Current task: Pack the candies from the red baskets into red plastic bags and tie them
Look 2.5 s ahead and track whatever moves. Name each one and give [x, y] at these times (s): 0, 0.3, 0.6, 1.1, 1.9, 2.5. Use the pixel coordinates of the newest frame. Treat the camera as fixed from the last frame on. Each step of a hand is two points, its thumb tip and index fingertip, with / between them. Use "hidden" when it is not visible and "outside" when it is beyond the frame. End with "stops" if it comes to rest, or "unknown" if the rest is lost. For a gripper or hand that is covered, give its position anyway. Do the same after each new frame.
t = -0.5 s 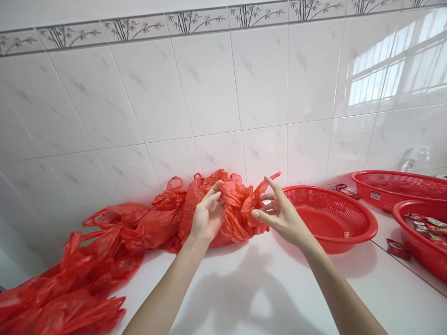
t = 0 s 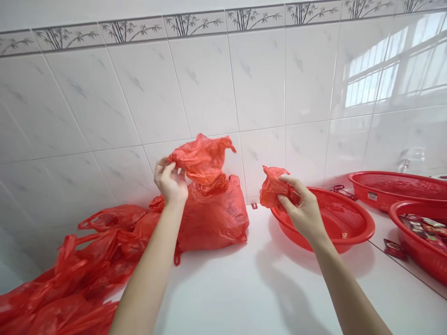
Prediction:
red plastic bag: [275, 188] [271, 190] [264, 193] [249, 196] [243, 226] [229, 245]
red plastic bag: [218, 177] [213, 169] [216, 173] stops
right hand: [278, 195]/[275, 181] [277, 194]/[276, 180] [269, 199]/[272, 177] [269, 212]/[269, 199] [269, 209]/[262, 209] [254, 273]/[242, 249]

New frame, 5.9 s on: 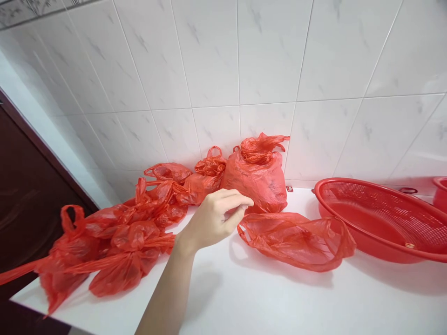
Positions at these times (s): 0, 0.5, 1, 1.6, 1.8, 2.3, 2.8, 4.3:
red plastic bag: [297, 239] [299, 240] [289, 241] [284, 230] [282, 232] [286, 232] [287, 232] [289, 227]
handful of wrapped candies: hidden hidden [310, 219] [272, 232] [272, 232] [272, 232] [272, 232] hidden
left hand: [244, 205]/[253, 210] [249, 219]/[256, 218] [246, 239]/[252, 221] [237, 234]/[248, 206] [235, 236]/[254, 210] [252, 216]/[260, 198] [254, 214]/[260, 198] [257, 205]/[253, 207]

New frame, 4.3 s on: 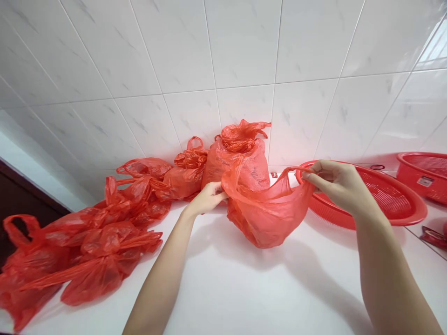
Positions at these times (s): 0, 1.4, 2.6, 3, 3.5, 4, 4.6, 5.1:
red plastic bag: [267, 212] [251, 227] [243, 217] [254, 232] [261, 239] [260, 245] stops
left hand: [236, 194]/[233, 197] [218, 172]/[218, 175] [216, 175]/[207, 160] [226, 180]/[221, 169] [255, 204]/[258, 180] [256, 207]/[254, 185] [260, 212]/[266, 193] [252, 212]/[261, 213]
right hand: [301, 175]/[307, 181] [294, 176]/[301, 179] [272, 178]/[260, 186] [280, 171]/[277, 185] [260, 214]/[262, 217] [254, 189]/[272, 213] [259, 183]/[264, 200] [261, 215]/[261, 197]

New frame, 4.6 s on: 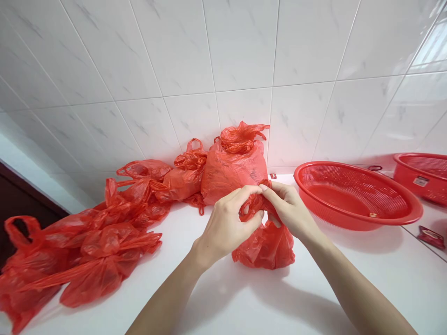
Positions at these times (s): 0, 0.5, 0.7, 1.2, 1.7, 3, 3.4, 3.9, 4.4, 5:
red plastic bag: [264, 242] [261, 243] [262, 241] [249, 234] [240, 220] [124, 158] [119, 178] [111, 203] stops
red plastic bag: [240, 136] [240, 136] [240, 136] [240, 136] [240, 136] [240, 136] [240, 136] [240, 136] [260, 107] [296, 161]
left hand: [259, 212]/[264, 194] [250, 212]/[259, 213] [253, 217]/[249, 222] [242, 197]/[246, 196] [223, 189]/[221, 186] [90, 124]/[102, 126] unknown
right hand: [257, 183]/[262, 200] [259, 214]/[259, 197] [271, 215]/[261, 205] [265, 205]/[263, 213] [293, 221]/[300, 230] [364, 190]/[352, 176] [328, 180]/[322, 178] unknown

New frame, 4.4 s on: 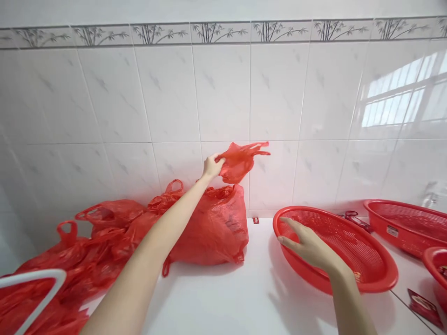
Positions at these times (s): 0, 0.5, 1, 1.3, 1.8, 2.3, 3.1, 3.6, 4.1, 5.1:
red plastic bag: [237, 161] [260, 224] [236, 261] [228, 276] [235, 267] [234, 243] [230, 300] [226, 310] [222, 298] [240, 333]
left hand: [225, 160]/[227, 160] [234, 210]/[235, 213] [228, 196]/[234, 188] [245, 226]/[234, 234] [237, 288]/[226, 235] [197, 267]/[212, 261] [190, 285]/[194, 279] [183, 291]/[207, 269] [186, 318]/[195, 315] [209, 312]/[209, 317]

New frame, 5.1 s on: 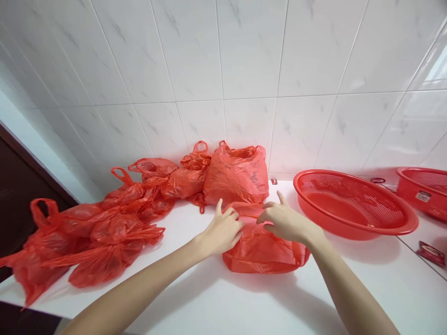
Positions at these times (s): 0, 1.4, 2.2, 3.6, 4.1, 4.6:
red plastic bag: [264, 244] [254, 234] [254, 236] [252, 235] [253, 237] [255, 236]
left hand: [239, 231]/[239, 234] [236, 242]/[236, 230] [238, 246]/[243, 227] [237, 237]/[243, 235] [239, 241]/[244, 232] [238, 237]/[243, 236]
right hand: [272, 225]/[259, 230] [277, 230]/[265, 229] [274, 247]/[265, 231] unknown

